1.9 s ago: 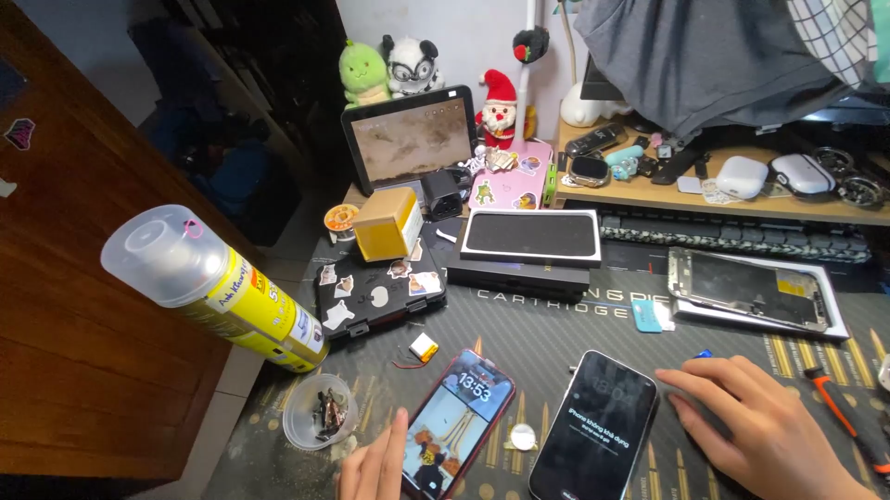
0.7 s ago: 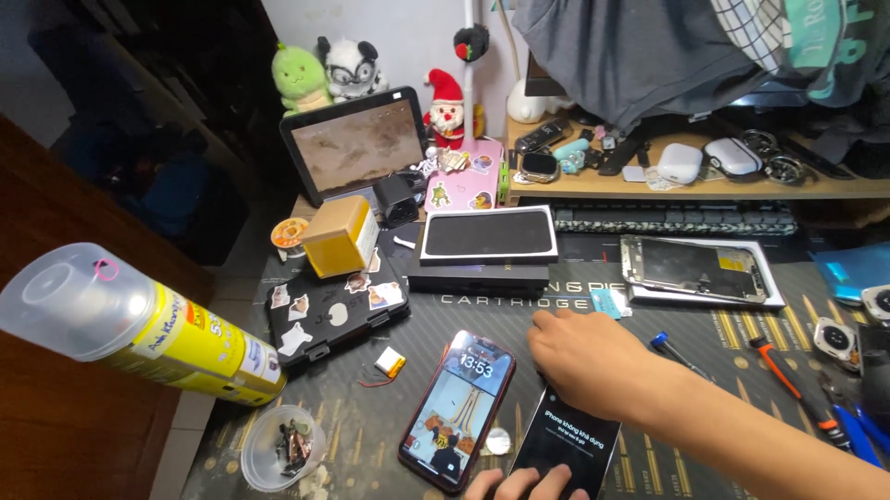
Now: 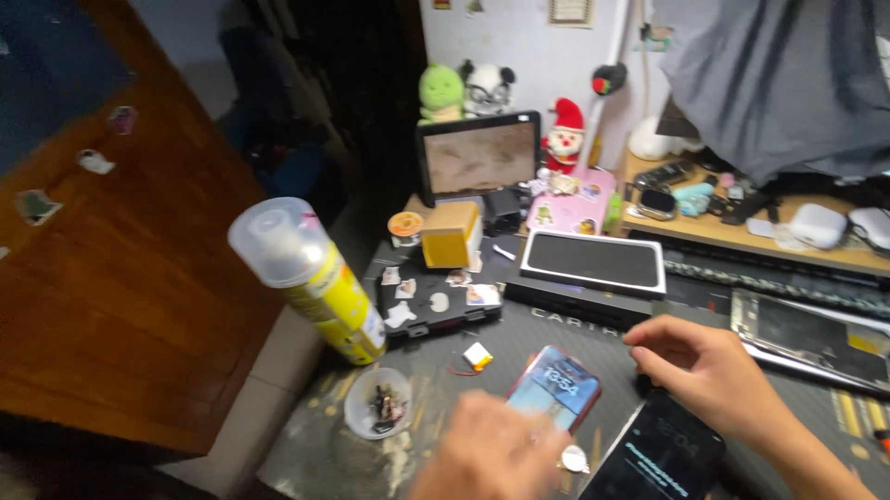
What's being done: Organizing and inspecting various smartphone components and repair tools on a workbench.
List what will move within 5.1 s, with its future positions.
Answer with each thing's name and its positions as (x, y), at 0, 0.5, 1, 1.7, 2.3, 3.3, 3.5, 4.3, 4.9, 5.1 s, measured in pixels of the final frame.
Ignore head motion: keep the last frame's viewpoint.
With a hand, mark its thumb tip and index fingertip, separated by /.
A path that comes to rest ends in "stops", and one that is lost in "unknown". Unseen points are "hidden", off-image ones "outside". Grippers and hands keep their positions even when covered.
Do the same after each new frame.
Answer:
small yellow cardboard box: (452, 233) (462, 222) (505, 220) outside outside hidden hidden hidden hidden hidden
black tool case with stickers: (438, 297) (438, 297) (438, 297) hidden hidden (439, 296) (435, 286) (418, 272) (409, 270) (408, 273)
left hand: (544, 445)/(556, 445) (491, 242)/(452, 201) (497, 252)/(484, 180) outside outside (462, 323)/(449, 263) (436, 313)/(443, 265) (434, 283)/(434, 266) (426, 306)/(431, 301) (435, 301)/(432, 279)
right hand: (635, 356)/(627, 350) (630, 369)/(626, 363) (628, 373)/(616, 365) (583, 364)/(578, 351) (608, 364)/(607, 352) (618, 358)/(619, 352) (618, 363)/(611, 348) (521, 325)/(508, 314) (467, 281)/(460, 280) (462, 282)/(460, 282)

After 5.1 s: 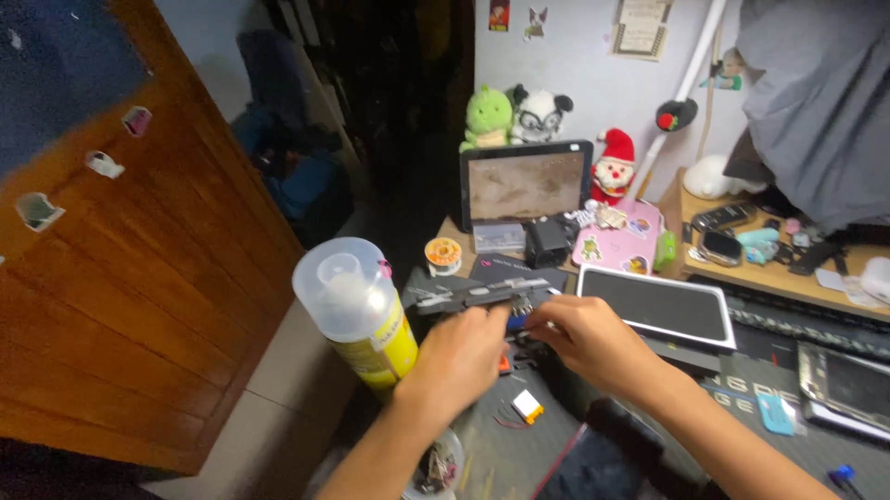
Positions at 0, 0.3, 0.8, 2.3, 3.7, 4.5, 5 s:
precision screwdriver with blue cap: (848, 483) (848, 483) (848, 483) (703, 382) (496, 309) (509, 315) hidden
blue screwdriver bit holder: (519, 318) (519, 318) (519, 318) (519, 318) hidden (514, 305) (530, 292)
left hand: (502, 347)/(498, 323) (485, 345)/(509, 273) (493, 351)/(518, 277) (470, 335)/(490, 252) (459, 309)/(469, 239) (478, 308)/(481, 237) (511, 319)/(510, 297)
right hand: (533, 329)/(531, 329) (542, 333)/(531, 335) (556, 334)/(534, 328) (722, 411)/(684, 370) (551, 318)/(526, 321) (539, 304)/(523, 288) (558, 291)/(561, 291)

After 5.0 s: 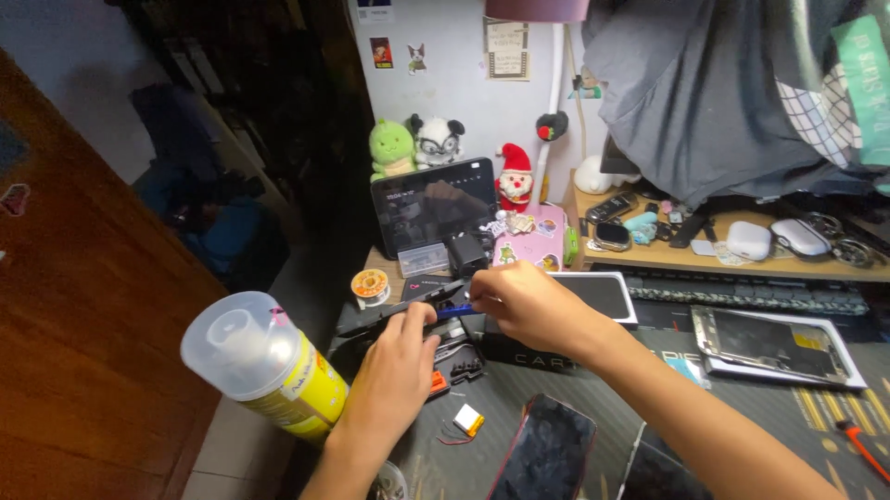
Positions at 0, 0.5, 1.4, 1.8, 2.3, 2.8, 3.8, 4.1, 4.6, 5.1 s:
blue screwdriver bit holder: (453, 311) (465, 335) (469, 348) (467, 344) (461, 345) (443, 338) (439, 338) (439, 336) (438, 340) hidden
small metal screwdriver bit: hidden (735, 438) (495, 344) (464, 329) (460, 332) (448, 336) hidden hidden hidden hidden
left hand: (437, 341)/(433, 320) (449, 345)/(453, 343) (456, 348)/(463, 340) (454, 346)/(461, 340) (456, 346)/(459, 344) (451, 340)/(450, 339) (415, 368)/(412, 289) (412, 368)/(412, 290) (408, 367)/(423, 301) (404, 361)/(424, 325)
right hand: (477, 305)/(480, 305) (601, 326)/(591, 317) (501, 348)/(501, 349) (464, 327)/(465, 333) (462, 333)/(461, 335) (454, 336)/(451, 335) (458, 322)/(426, 326) (455, 324)/(426, 323) (452, 325)/(423, 328) (494, 343)/(452, 335)

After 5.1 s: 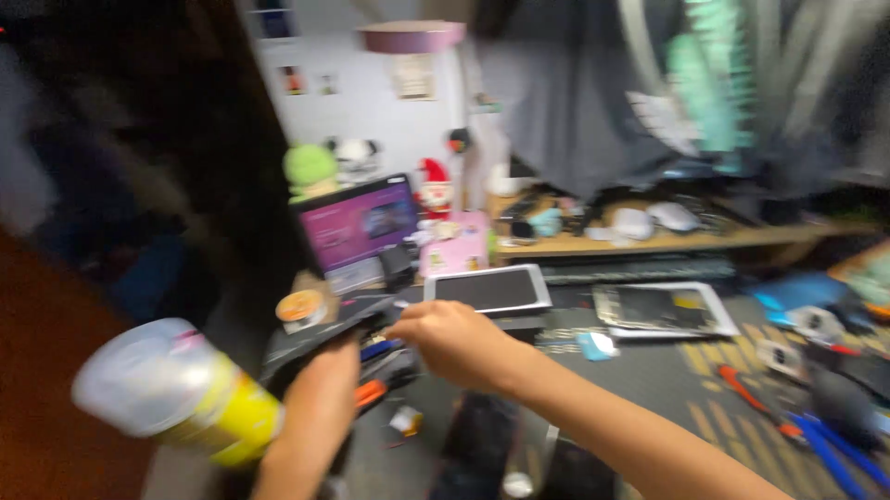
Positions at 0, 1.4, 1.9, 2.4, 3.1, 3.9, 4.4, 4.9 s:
black tool case with stickers: (348, 358) hidden hidden (342, 360) (340, 367) (332, 347) (334, 345) (339, 356)
black rubber air blower: (843, 406) (721, 438) (691, 456) stops
light blue pry card: (598, 346) (598, 346) (598, 346) (598, 346) (538, 343) (374, 330) (369, 341) (388, 335)
right hand: (424, 341)/(384, 340) (698, 458)/(710, 412) (842, 336)/(824, 327) (671, 366)/(653, 345) (547, 349)/(541, 339) (390, 329)/(368, 321) (380, 329)/(358, 334) (402, 325)/(387, 338)

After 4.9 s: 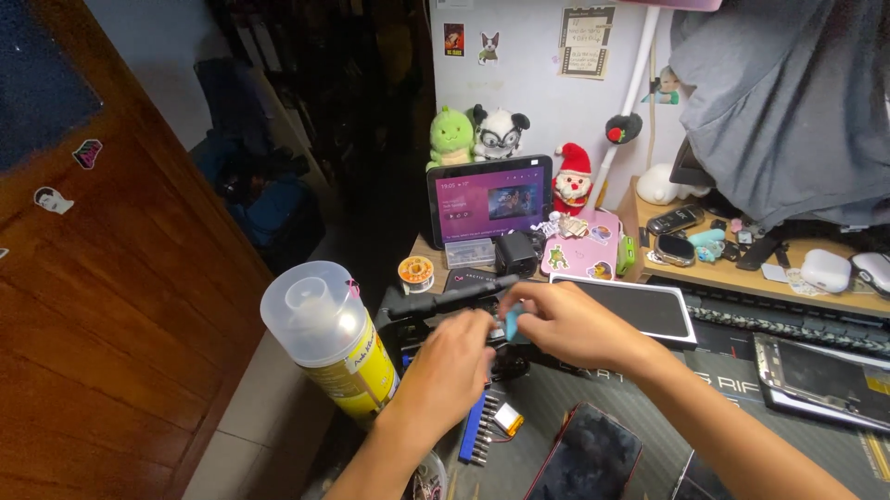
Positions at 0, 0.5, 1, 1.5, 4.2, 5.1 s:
light blue pry card: (513, 324) (510, 323) (514, 317) (625, 365) (824, 463) (824, 463)
left hand: (490, 356)/(492, 337) (492, 352)/(484, 345) (481, 370)/(493, 355) (496, 359)/(493, 360) (514, 343)/(515, 346) (521, 345)/(524, 349)
right hand: (529, 317)/(506, 325) (525, 320)/(500, 314) (534, 312)/(501, 315) (627, 354)/(602, 361) unknown

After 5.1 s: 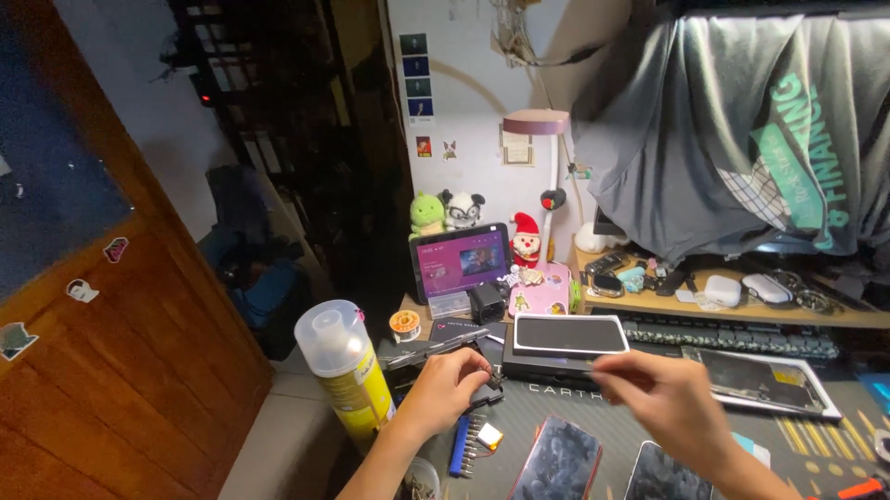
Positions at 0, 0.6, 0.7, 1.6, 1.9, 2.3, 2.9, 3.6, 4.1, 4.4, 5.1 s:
left hand: (486, 370)/(491, 376) (488, 372)/(494, 370) (488, 372)/(493, 369) (485, 375)/(486, 374) (484, 379)/(485, 374) (481, 373)/(484, 365) (477, 374)/(482, 373) (481, 364)/(488, 367) (478, 364)/(487, 364) (478, 378)/(483, 375) (471, 383)/(482, 374)
right hand: (598, 381)/(593, 374) (489, 356)/(489, 361) (486, 354)/(487, 362) (490, 363)/(488, 366) (491, 370)/(490, 373) (496, 376)/(497, 367) (507, 360)/(498, 345) (498, 382)/(495, 383) (505, 374)/(507, 383) (510, 365)/(507, 375) (508, 372)/(501, 366)

